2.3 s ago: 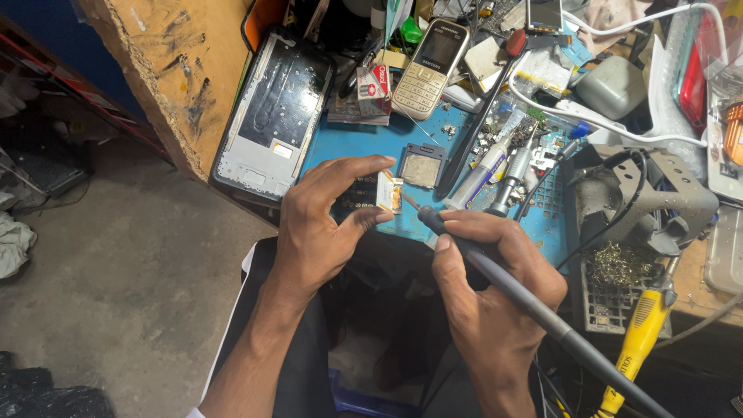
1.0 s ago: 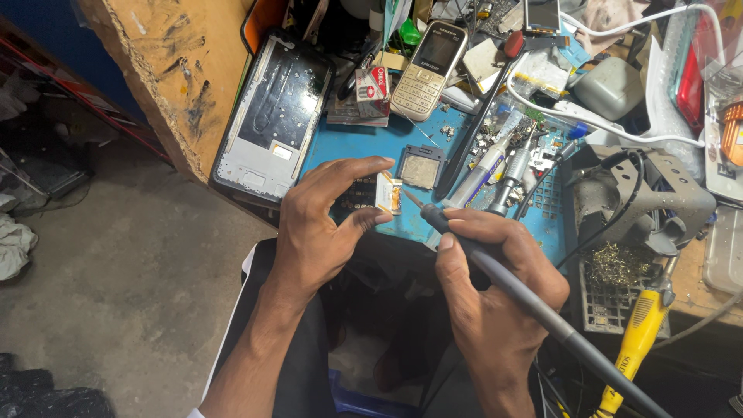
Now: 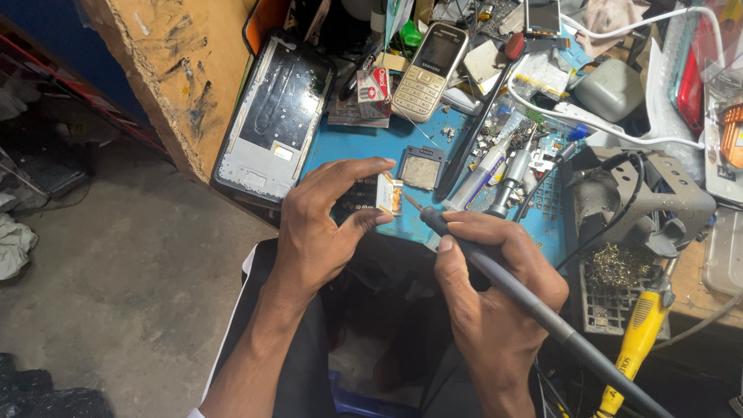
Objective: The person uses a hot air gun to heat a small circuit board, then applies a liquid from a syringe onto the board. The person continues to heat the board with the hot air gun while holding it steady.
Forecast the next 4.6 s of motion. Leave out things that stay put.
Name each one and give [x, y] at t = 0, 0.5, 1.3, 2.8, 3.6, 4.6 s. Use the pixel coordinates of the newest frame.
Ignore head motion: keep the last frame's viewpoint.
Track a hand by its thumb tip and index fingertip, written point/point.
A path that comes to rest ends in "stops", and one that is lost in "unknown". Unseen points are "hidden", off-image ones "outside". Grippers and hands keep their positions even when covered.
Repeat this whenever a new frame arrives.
grey soldering iron: [542, 313] [552, 316] [725, 273] [701, 307] stops
clear syringe with purple label: [476, 182] [476, 182] [476, 182] [476, 182] [476, 182] [482, 226]
right hand: [446, 240]/[456, 229] [452, 244]/[461, 232] [692, 282]/[702, 280] [625, 365]/[611, 344] [438, 286]/[462, 223] [450, 297]/[497, 228]

